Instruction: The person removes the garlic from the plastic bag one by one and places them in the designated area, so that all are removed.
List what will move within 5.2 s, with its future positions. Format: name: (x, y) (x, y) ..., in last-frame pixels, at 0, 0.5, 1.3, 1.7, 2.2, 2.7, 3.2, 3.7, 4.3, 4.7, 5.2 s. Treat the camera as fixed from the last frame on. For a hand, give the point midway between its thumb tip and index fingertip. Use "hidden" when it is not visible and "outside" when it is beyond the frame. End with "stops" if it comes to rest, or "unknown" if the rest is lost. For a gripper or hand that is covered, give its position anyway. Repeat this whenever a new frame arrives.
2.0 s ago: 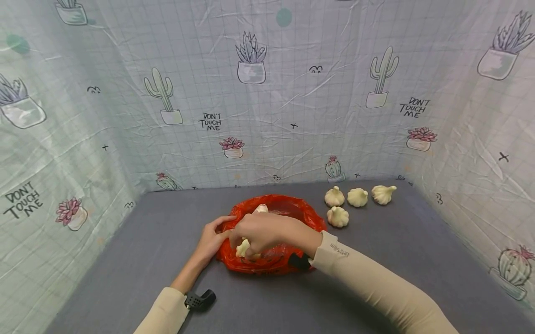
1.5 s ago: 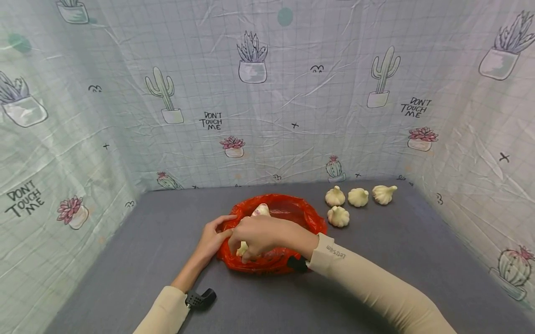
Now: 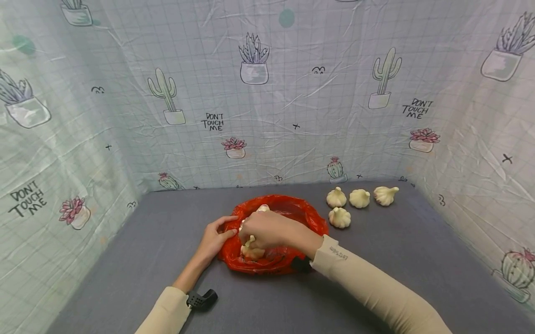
white garlic bulb: (252, 249) (260, 242) (273, 230) (281, 222) (295, 215) (312, 209) (324, 204) (337, 199) (351, 197) (359, 198) (363, 201)
right hand: (244, 249) (254, 240) (270, 226) (280, 218) (297, 212) (315, 205) (328, 200) (342, 195) (356, 192) (363, 192) (368, 196)

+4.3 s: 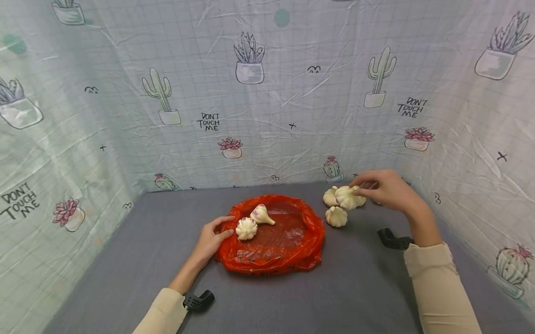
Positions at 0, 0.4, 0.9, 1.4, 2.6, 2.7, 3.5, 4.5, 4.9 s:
white garlic bulb: (347, 197) (355, 197) (359, 200) (363, 210) (364, 213) (363, 213) (362, 212) (365, 208) (365, 212)
right hand: (352, 191) (359, 192) (364, 195) (365, 203) (366, 205) (365, 205) (364, 205) (368, 201) (367, 206)

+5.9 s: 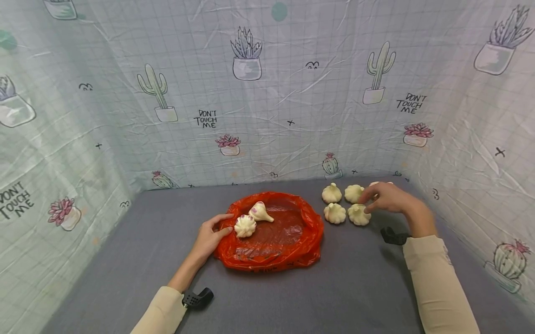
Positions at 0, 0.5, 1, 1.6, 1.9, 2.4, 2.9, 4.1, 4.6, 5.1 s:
right hand: (360, 209) (360, 208) (359, 200) (350, 197) (348, 196) (343, 194) (335, 195) (285, 200) (267, 205) (266, 215)

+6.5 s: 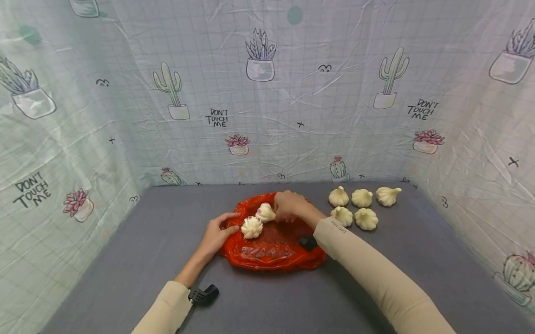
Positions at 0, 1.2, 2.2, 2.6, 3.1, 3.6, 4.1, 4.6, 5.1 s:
white garlic bulb with long stem: (266, 213) (267, 198) (286, 193) (300, 195) (319, 195) (336, 194) (343, 196) (356, 189) (370, 188)
right hand: (277, 220) (276, 199) (294, 190) (307, 189) (327, 189) (343, 187) (353, 188) (366, 183) (380, 183)

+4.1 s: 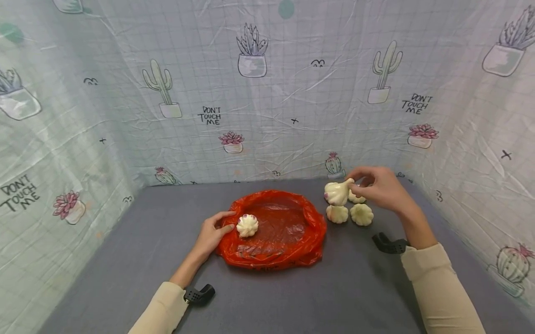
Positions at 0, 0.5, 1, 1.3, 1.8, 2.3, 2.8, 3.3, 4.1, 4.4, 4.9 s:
white garlic bulb with long stem: (338, 193) (351, 186) (364, 184) (372, 185) (384, 189) (391, 193) (393, 199) (392, 201) (392, 208) stops
right hand: (347, 185) (360, 179) (375, 179) (383, 179) (395, 182) (399, 187) (401, 192) (401, 196) (399, 203) stops

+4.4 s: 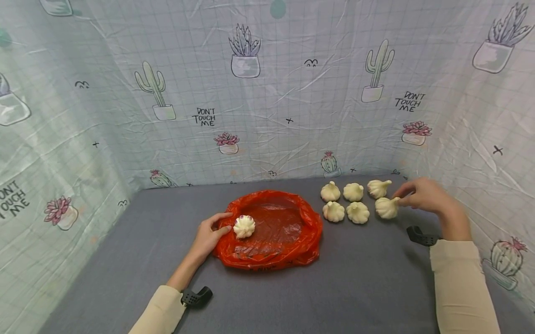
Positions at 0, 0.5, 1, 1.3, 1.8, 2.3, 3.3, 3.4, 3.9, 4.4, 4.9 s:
right hand: (393, 202) (393, 204) (392, 203) (391, 201) (391, 200) (388, 198) (387, 197) (387, 197) (389, 193) (386, 187) (374, 181)

